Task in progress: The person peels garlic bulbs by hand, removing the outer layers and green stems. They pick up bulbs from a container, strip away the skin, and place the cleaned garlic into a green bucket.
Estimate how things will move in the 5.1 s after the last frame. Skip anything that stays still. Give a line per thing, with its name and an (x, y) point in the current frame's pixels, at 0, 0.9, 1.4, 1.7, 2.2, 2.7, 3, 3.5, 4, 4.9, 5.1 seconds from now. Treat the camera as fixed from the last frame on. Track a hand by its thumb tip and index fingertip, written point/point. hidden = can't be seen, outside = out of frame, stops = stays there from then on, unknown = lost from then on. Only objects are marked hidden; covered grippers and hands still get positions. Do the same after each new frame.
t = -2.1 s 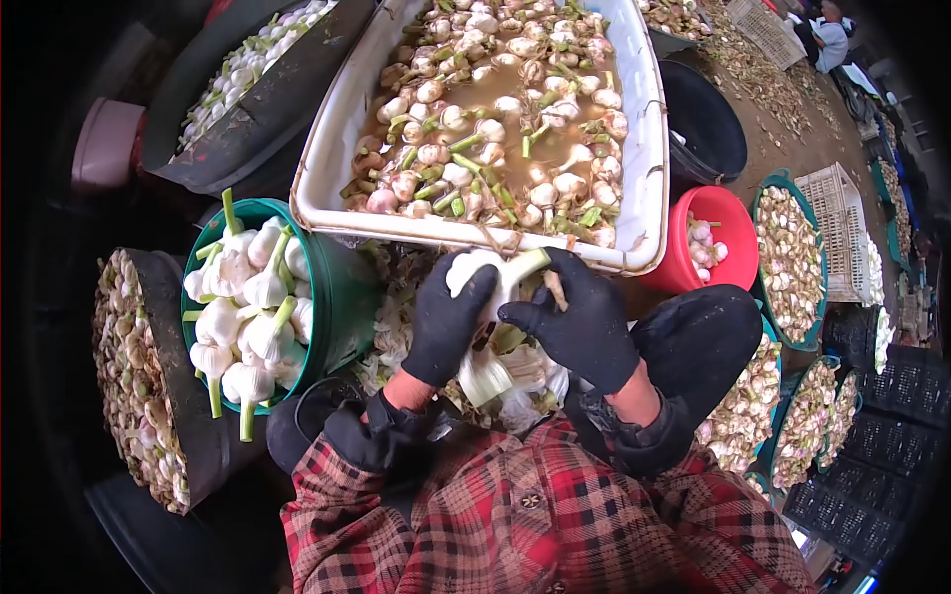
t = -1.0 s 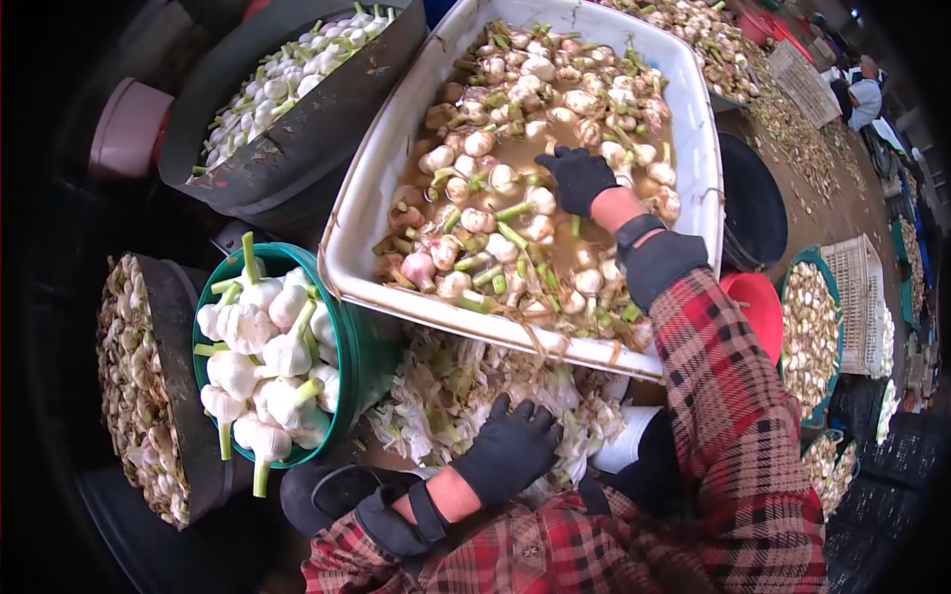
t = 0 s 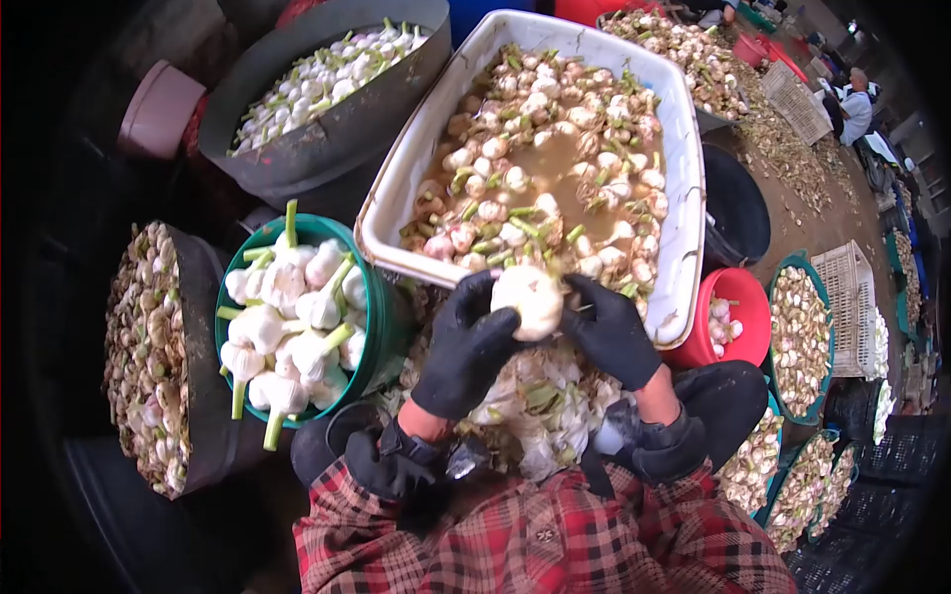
garlic bulb with green stem: (526, 301) (520, 308) (525, 307) (524, 308) (531, 316) (530, 312) (533, 318) (541, 330) (543, 327) (550, 351) (549, 345)
left hand: (511, 312)/(509, 271) (526, 329)/(509, 296) (524, 327)/(505, 285) (529, 330)/(505, 293) (530, 338)/(517, 304) (530, 334)/(511, 297) (534, 341)/(522, 307) (539, 354)/(532, 312) (536, 348)/(540, 316) (556, 377)/(561, 319) (558, 366)/(548, 313)
right hand: (557, 312)/(562, 282) (552, 316)/(557, 313) (585, 311)/(592, 307) (558, 317)/(561, 306) (564, 320)/(572, 316) (566, 321)/(570, 311) (568, 326)/(569, 320) (582, 329)/(587, 326) (583, 330)/(582, 310) (573, 332)/(578, 328) (566, 340)/(570, 334)

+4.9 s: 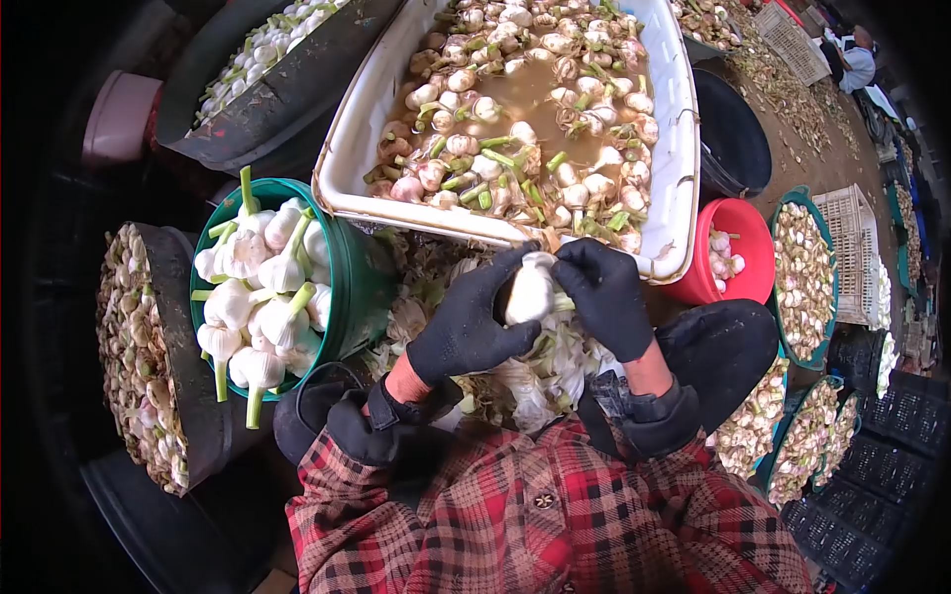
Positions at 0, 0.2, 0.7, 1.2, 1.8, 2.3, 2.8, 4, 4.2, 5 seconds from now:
garlic bulb with green stem: (529, 291) (528, 284) (528, 289) (540, 346) (251, 10) hidden hidden hidden hidden hidden
left hand: (537, 322)/(539, 254) (539, 309)/(525, 248) (528, 310)/(522, 231) (556, 369)/(557, 308) (227, 70)/(231, 56) (466, 222)/(471, 202) (511, 258)/(499, 208) (482, 238)/(467, 206) (481, 236)/(453, 199) (486, 250)/(473, 202)
right hand: (554, 268)/(560, 263) (548, 277)/(552, 270) (559, 258)/(561, 261) (579, 272)/(583, 266) (577, 154)/(580, 132) (559, 113)/(563, 89) (503, 253)/(475, 178) (519, 212)/(525, 208) (541, 213)/(546, 205) (575, 218)/(578, 211)

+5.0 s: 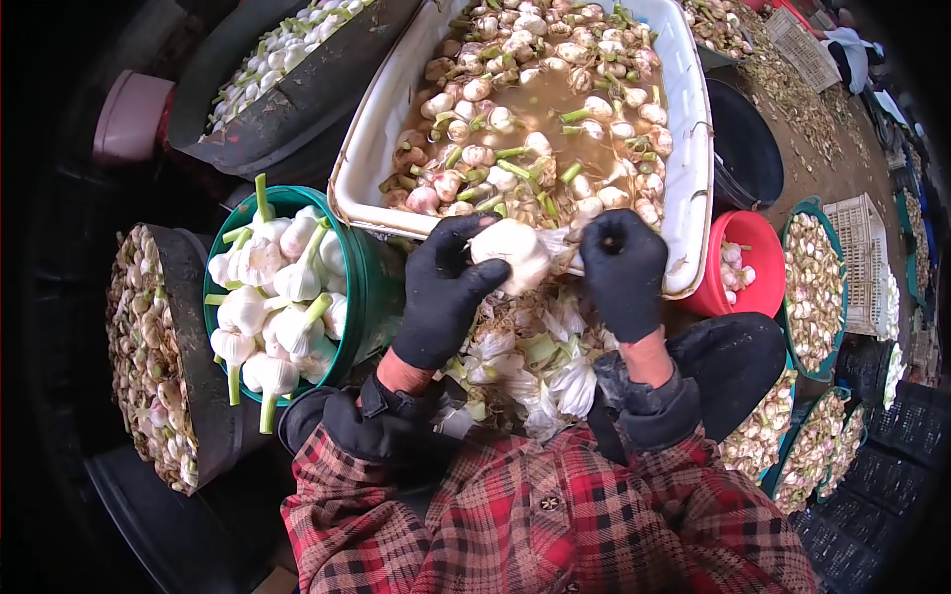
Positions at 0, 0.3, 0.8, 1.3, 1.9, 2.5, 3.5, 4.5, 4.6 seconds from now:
garlic bulb with green stem: (510, 255) (505, 249) (499, 253) (510, 262) (528, 286) (526, 285) (487, 248) hidden hidden
left hand: (503, 267)/(490, 219) (500, 264)/(495, 209) (515, 271)/(493, 210) (508, 272)/(518, 224) (532, 313)/(520, 240) (539, 301)/(523, 257) (468, 257)/(481, 225) (560, 320)/(560, 295) (558, 320)/(559, 295)
right hand: (590, 235)/(594, 228) (581, 242)/(585, 227) (571, 256)/(572, 257) (546, 270)/(546, 247) (562, 267)/(565, 262) (558, 271)/(561, 265) (556, 320)/(562, 309) (635, 108)/(628, 90) (600, 112)/(582, 97)

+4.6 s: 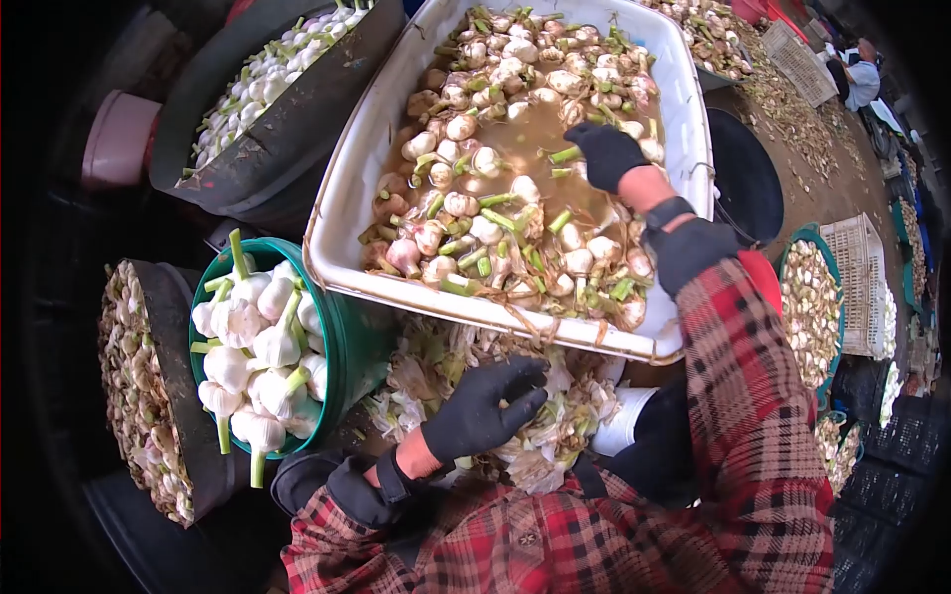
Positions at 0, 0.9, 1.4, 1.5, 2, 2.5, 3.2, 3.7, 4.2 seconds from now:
garlic bulb with green stem: (584, 151) (492, 338) (468, 339) (470, 341) (477, 349) (495, 349) (496, 360) (496, 339) (494, 348)
left hand: (538, 397)/(541, 369) (468, 352)/(489, 299) (488, 345)/(449, 303) (490, 346)/(452, 305) (489, 355)/(468, 321) (503, 365)/(482, 322) (502, 372)/(489, 330) (498, 353)/(474, 307) (501, 361)/(475, 327)
right hand: (592, 154)/(574, 136) (551, 321)/(544, 282) (505, 342)/(508, 319) (507, 345)/(510, 326) (516, 347)/(519, 348) (562, 326)/(566, 322) (541, 349)/(546, 346) (519, 355)/(529, 324) (530, 356)/(532, 354)

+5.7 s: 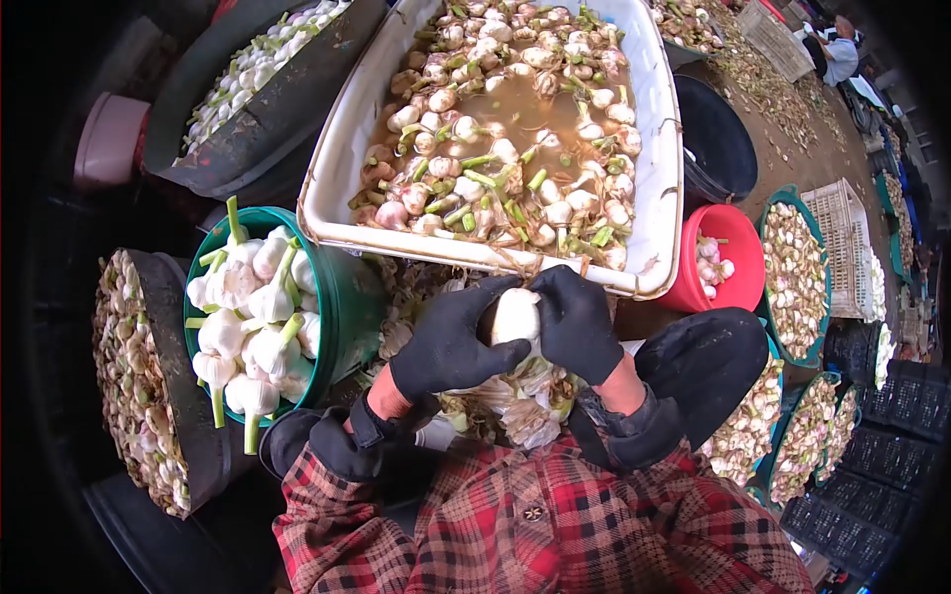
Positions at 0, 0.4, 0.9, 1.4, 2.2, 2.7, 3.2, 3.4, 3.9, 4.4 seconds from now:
garlic bulb with green stem: (516, 318) (514, 301) (523, 329) (478, 280) (642, 163) hidden hidden hidden hidden hidden
garlic bulb with green stem: hidden hidden hidden hidden hidden hidden (551, 144) (498, 225) (458, 260) (469, 266)
left hand: (523, 340)/(513, 283) (519, 314)/(501, 271) (526, 359)/(525, 297) (472, 281)/(483, 256) (525, 333)/(527, 329) (513, 365)/(502, 326) (522, 325)/(521, 283) (461, 251)/(504, 248) (482, 275)/(444, 231) (486, 280)/(457, 238)
right hand: (539, 296)/(539, 288) (545, 289)/(545, 290) (534, 309)/(523, 303) (522, 313)/(530, 293) (681, 164)/(675, 155) (565, 152)/(575, 138) (591, 152)/(582, 145) (556, 222)/(538, 204) (492, 268)/(485, 241) (504, 269)/(507, 264)

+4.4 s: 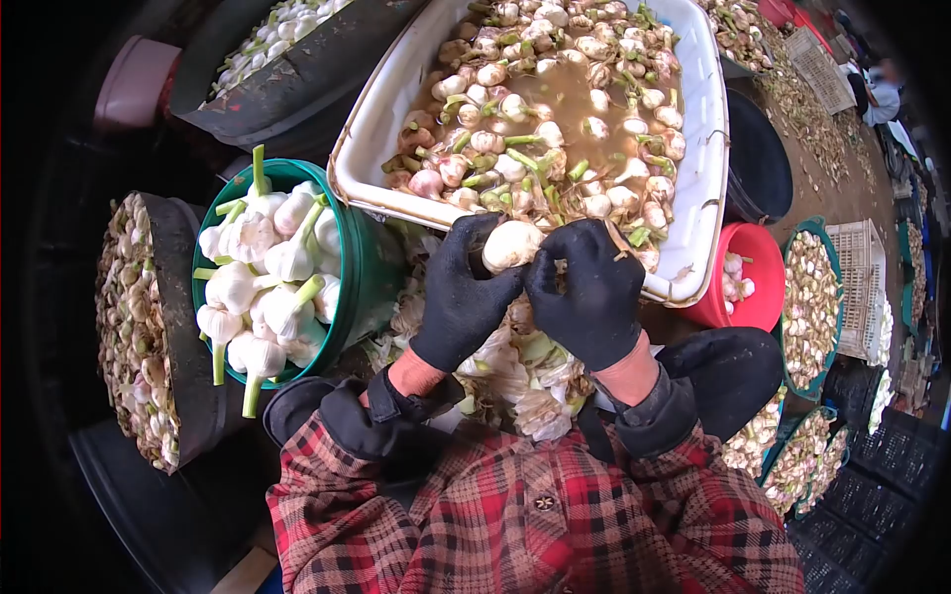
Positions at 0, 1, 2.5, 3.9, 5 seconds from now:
garlic bulb with green stem: (513, 248) (533, 266) (551, 292) (556, 284) hidden
left hand: (527, 265)/(502, 217) (532, 279)/(531, 230) (555, 329)/(559, 270) (526, 285)/(534, 278) (548, 382)/(542, 359)
right hand: (551, 256)/(555, 253) (616, 244)/(613, 240) (573, 280)/(576, 269) (589, 276)/(592, 256) (575, 194)/(557, 187)

